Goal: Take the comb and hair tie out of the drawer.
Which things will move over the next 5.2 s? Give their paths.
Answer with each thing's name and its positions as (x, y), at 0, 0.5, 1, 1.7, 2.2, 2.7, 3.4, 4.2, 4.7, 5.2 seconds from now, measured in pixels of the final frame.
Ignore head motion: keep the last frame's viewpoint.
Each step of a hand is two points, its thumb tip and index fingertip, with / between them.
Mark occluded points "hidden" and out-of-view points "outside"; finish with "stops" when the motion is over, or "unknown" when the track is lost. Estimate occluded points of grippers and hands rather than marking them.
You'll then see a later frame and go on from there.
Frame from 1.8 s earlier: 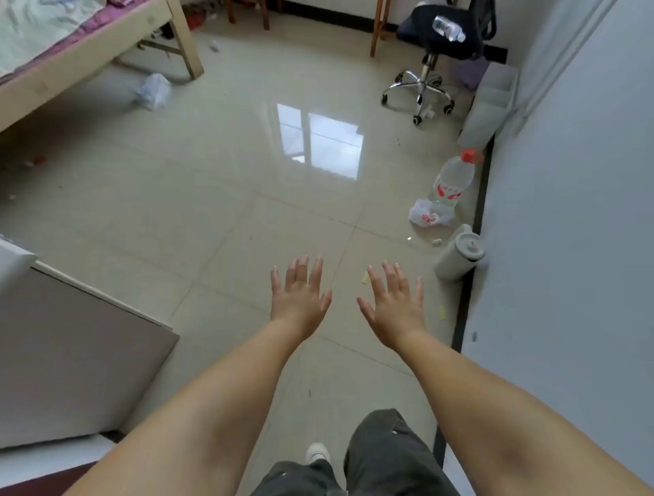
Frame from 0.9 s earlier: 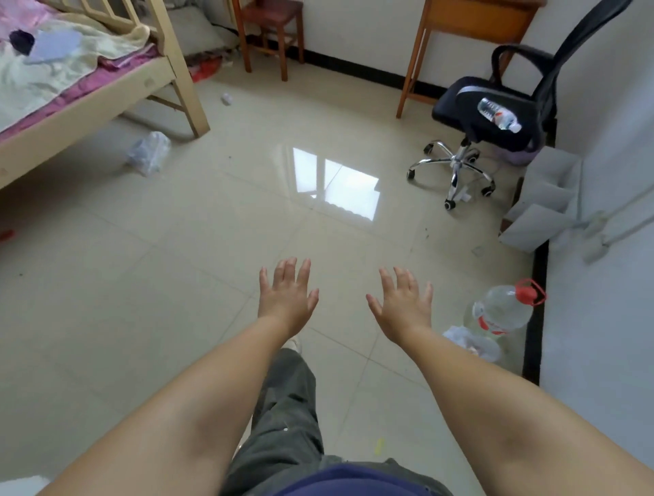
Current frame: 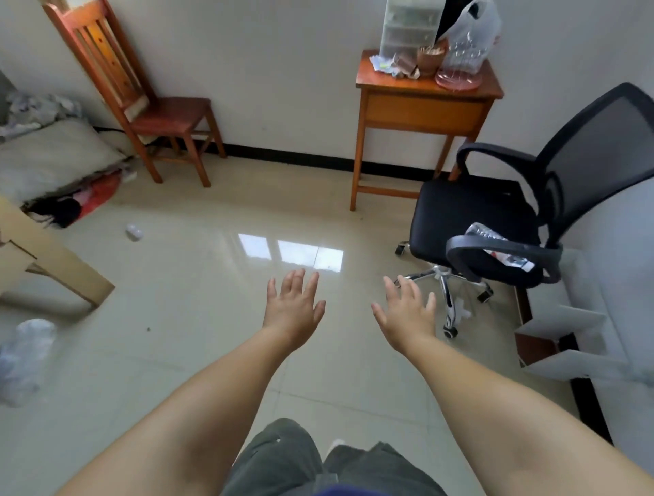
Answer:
teal plastic combs: hidden hidden hidden hidden (409, 8) (409, 8) (404, 27) (406, 28) (414, 22) (368, 9)
beige ruffled hair tie: hidden hidden hidden hidden (395, 25) (397, 30) (397, 46) (398, 46) (399, 40) (344, 24)
left hand: (320, 297)/(312, 268) (340, 140)/(338, 127) (375, 71)/(372, 64) (391, 5)/(392, 9) (392, 3)/(393, 7) (395, 18)/(396, 21) (393, 32)/(394, 33) (394, 33)/(394, 35) (397, 29)/(398, 33) (342, 20)/(344, 20)
right hand: (375, 301)/(388, 276) (374, 151)/(385, 141) (404, 79)/(412, 74) (410, 25)/(408, 21) (409, 39)/(408, 32) (415, 16)/(410, 18) (414, 33)/(417, 33) (414, 36)/(415, 38) (419, 26)/(418, 29) (373, 14)/(370, 18)

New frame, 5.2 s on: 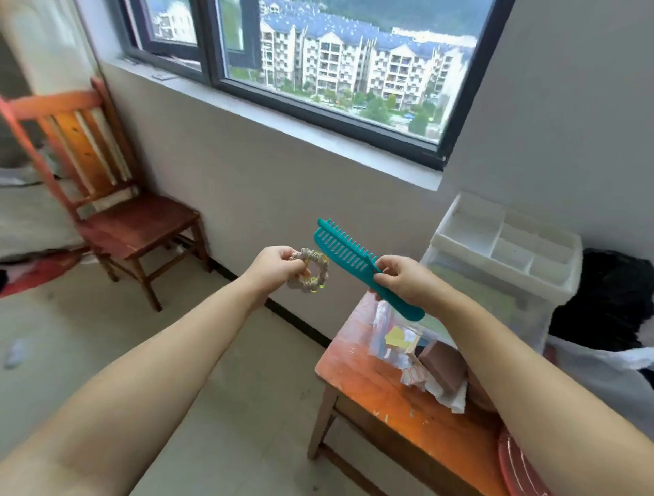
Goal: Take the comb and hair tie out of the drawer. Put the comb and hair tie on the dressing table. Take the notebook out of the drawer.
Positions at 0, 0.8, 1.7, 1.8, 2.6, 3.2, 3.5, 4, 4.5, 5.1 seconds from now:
right hand: (377, 276)/(370, 278) outside unknown

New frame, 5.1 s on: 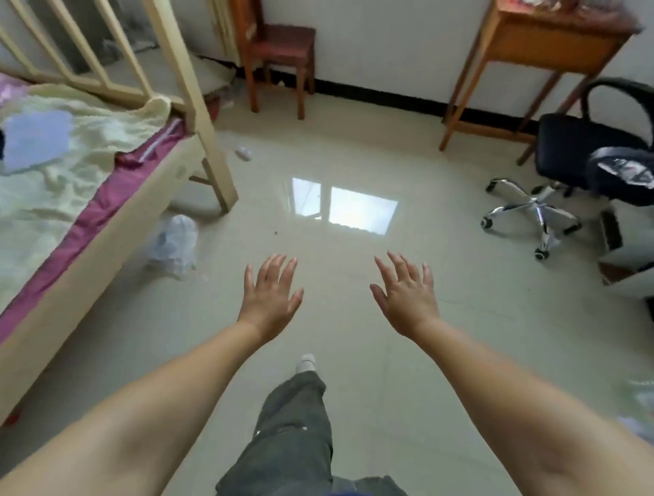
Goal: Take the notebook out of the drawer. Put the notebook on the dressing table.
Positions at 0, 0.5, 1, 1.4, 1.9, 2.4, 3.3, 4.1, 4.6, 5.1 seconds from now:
left hand: (300, 289)/(291, 258) (433, 120)/(434, 104) (491, 32)/(490, 20) outside outside outside outside outside outside outside
right hand: (375, 283)/(380, 256) (490, 144)/(503, 133) (535, 58)/(544, 51) (538, 9)/(546, 2) outside outside outside outside outside outside

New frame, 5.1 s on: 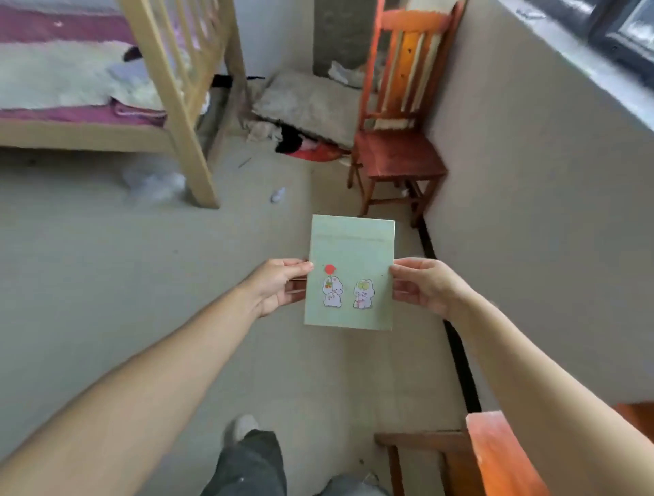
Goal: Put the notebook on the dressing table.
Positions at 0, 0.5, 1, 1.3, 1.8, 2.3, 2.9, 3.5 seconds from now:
green cartoon notebook: (350, 272) outside outside outside outside outside outside outside
left hand: (313, 267)/(319, 266) outside outside outside outside outside outside outside
right hand: (390, 269)/(382, 268) (24, 264)/(20, 268) outside outside outside outside outside outside

